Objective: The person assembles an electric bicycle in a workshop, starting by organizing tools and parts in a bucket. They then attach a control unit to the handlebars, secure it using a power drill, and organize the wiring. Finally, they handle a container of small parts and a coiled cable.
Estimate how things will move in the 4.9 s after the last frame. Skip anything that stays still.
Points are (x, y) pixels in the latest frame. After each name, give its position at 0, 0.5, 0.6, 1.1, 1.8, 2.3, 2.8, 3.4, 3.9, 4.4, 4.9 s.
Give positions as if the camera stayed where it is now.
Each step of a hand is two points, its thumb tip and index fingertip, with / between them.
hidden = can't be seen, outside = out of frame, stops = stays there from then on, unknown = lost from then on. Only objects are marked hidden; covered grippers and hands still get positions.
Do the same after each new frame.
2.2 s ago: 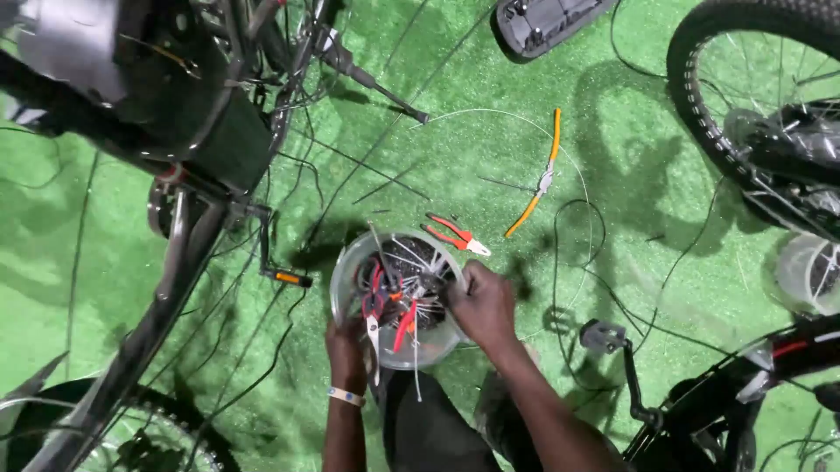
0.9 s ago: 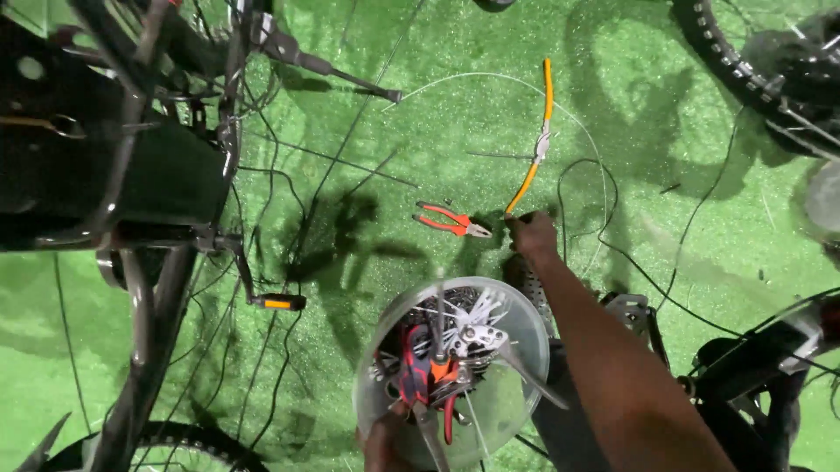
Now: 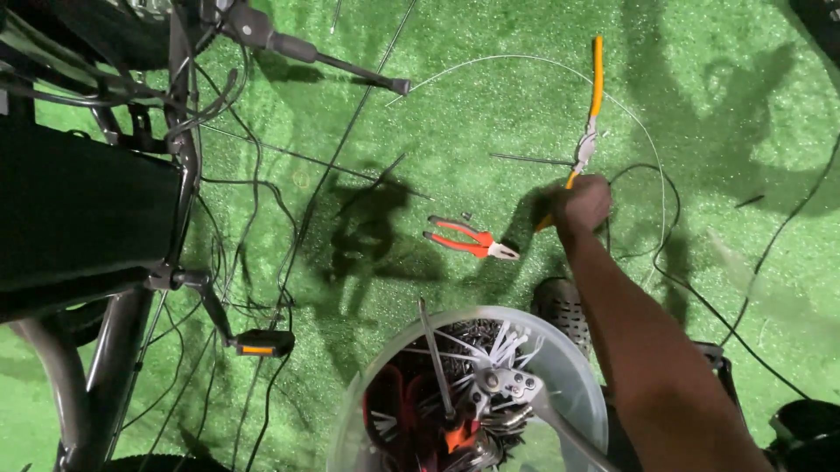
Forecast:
clear plastic bucket of tools and parts: hidden hidden hidden (408, 431) outside outside hidden hidden hidden hidden hidden
orange-handled pliers: (472, 240) (472, 240) (473, 243) outside hidden hidden hidden hidden hidden hidden hidden
yellow-handled cutters: (585, 147) (560, 229) (569, 246) outside hidden hidden hidden hidden hidden hidden hidden
right hand: (561, 193)/(573, 186) (495, 258)/(490, 234) (482, 262)/(490, 240) (482, 324)/(488, 317) unknown

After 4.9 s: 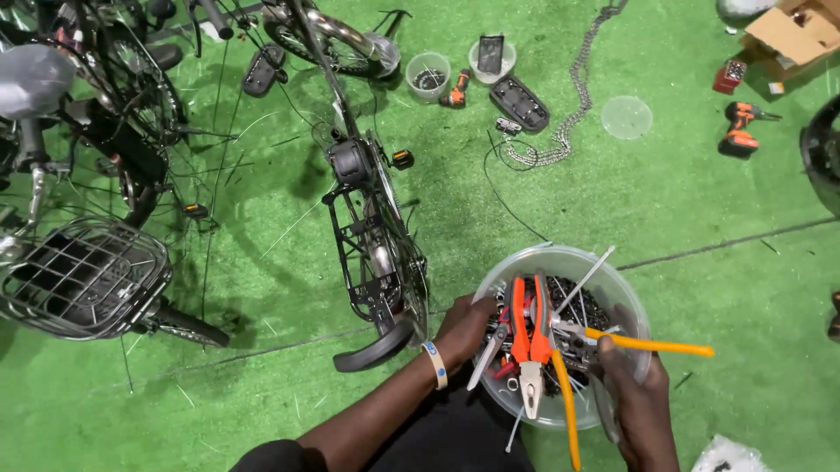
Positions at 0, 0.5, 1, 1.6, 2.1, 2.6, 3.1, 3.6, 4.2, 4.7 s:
clear plastic bucket of tools and parts: (560, 336) (563, 219) (543, 138) (546, 110) (524, 109) (488, 84) (468, 85) (463, 128) (439, 165) (429, 152)
orange-handled pliers: (530, 341) (539, 231) (530, 155) (543, 127) (523, 126) (484, 102) (465, 101) (461, 138) (438, 173) (425, 159)
yellow-handled cutters: (577, 341) (575, 195) (554, 96) (554, 63) (530, 64) (485, 44) (464, 47) (456, 101) (434, 148) (425, 133)
left hand: (491, 303)/(498, 323) (499, 209)/(509, 216) (497, 168)/(500, 164) (528, 168)/(528, 168) (508, 165)/(514, 166) (470, 132)/(475, 130) (456, 134)/(461, 132) (463, 162)/(462, 172) (439, 188)/(440, 194) (435, 145)/(431, 152)
right hand: (604, 349)/(609, 316) (604, 209)/(602, 192) (564, 83)/(550, 86) (552, 26)/(535, 43) (527, 29)/(511, 41) (486, 25)/(475, 37) (456, 19)/(457, 37) (432, 72)/(454, 85) (426, 137)/(433, 144) (451, 118)/(451, 125)

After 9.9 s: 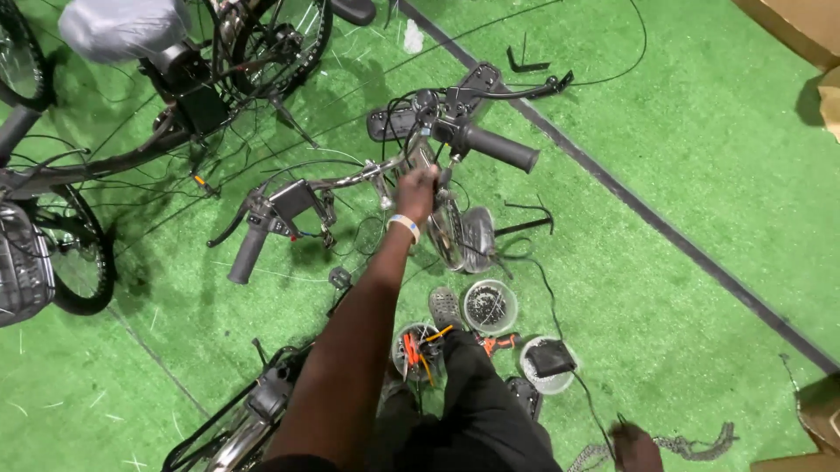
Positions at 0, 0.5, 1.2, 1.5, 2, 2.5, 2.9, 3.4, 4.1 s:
long black cable with red connector: (541, 273) (588, 302) (483, 300) (560, 303) (468, 248) (520, 253) (524, 312) stops
coiled black cable bundle: (327, 237) (327, 237) (327, 237) (327, 237) (327, 237) (342, 244) (404, 306) (388, 329) (362, 411)
left hand: (432, 178)/(440, 181) (368, 271)/(382, 279) (327, 256)/(346, 262) (330, 231)/(346, 245) (444, 324)/(448, 312) (345, 239)/(333, 242) (352, 284)/(357, 289) (335, 323)/(328, 319) (345, 381)/(351, 364)
right hand: (591, 396)/(590, 401) (652, 310)/(644, 315) (502, 339)/(496, 345) (636, 342)/(644, 355) (433, 293)/(446, 274) (494, 288)/(497, 287) (424, 324)/(432, 285) (392, 348)/(395, 320) (371, 383)/(369, 374)

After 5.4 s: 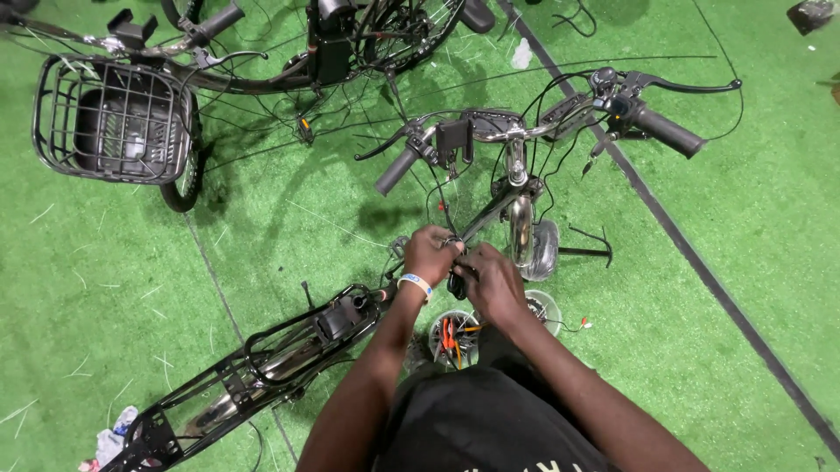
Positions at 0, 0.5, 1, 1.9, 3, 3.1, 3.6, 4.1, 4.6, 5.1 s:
coiled black cable bundle: (457, 278) (443, 262) (451, 275) (460, 277) (481, 271) (484, 275) (476, 279) (477, 246) (466, 268) (495, 300)
left hand: (456, 244)/(448, 234) (445, 232)/(441, 230) (439, 243)/(438, 245) (456, 244)/(453, 244) (458, 245)/(446, 255) (459, 243)/(445, 252) (466, 240)/(445, 236) (431, 228)/(427, 233) (444, 226)/(443, 232) (379, 265)/(394, 275)
right hand: (460, 271)/(459, 268) (461, 304)/(456, 304) (453, 278)/(462, 270) (468, 288)/(469, 286) (480, 285)/(481, 278) (481, 283)/(485, 276) (481, 301)/(479, 305) (510, 249)/(510, 253) (472, 283)/(470, 270) (517, 287)/(531, 302)

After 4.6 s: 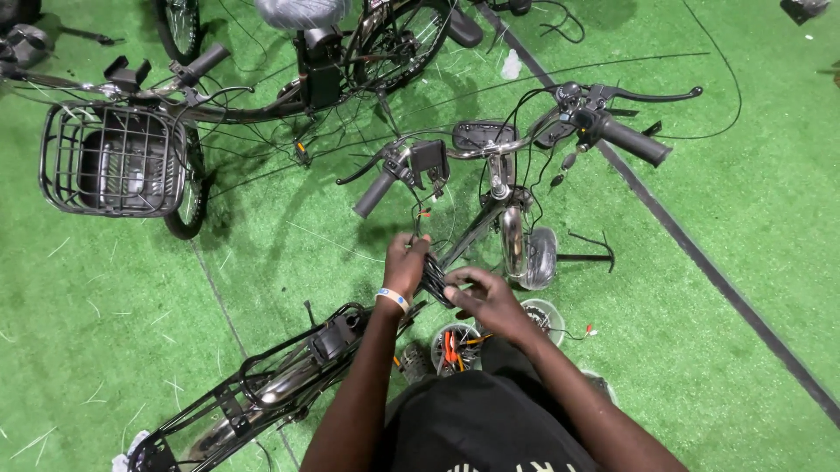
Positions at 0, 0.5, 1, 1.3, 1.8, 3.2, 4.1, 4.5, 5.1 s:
coiled black cable bundle: (436, 279) (474, 308) (428, 282) (411, 305) (457, 276) hidden hidden hidden hidden
black handlebar control unit: (428, 156) (428, 156) (428, 156) (428, 156) (428, 156) (421, 122) (426, 105) (428, 115) (429, 100)
left hand: (424, 238)/(424, 243) (367, 279)/(382, 287) (398, 338)/(396, 339) (416, 378)/(421, 366) (421, 279)/(417, 268) (414, 164)/(422, 139) stops
right hand: (449, 292)/(448, 279) (499, 294)/(516, 308) (448, 260)/(454, 262) (390, 283)/(403, 268) (486, 295)/(493, 284) (417, 138)/(437, 128) (420, 124)/(443, 131) (426, 140)/(447, 131) (424, 118)/(445, 130)

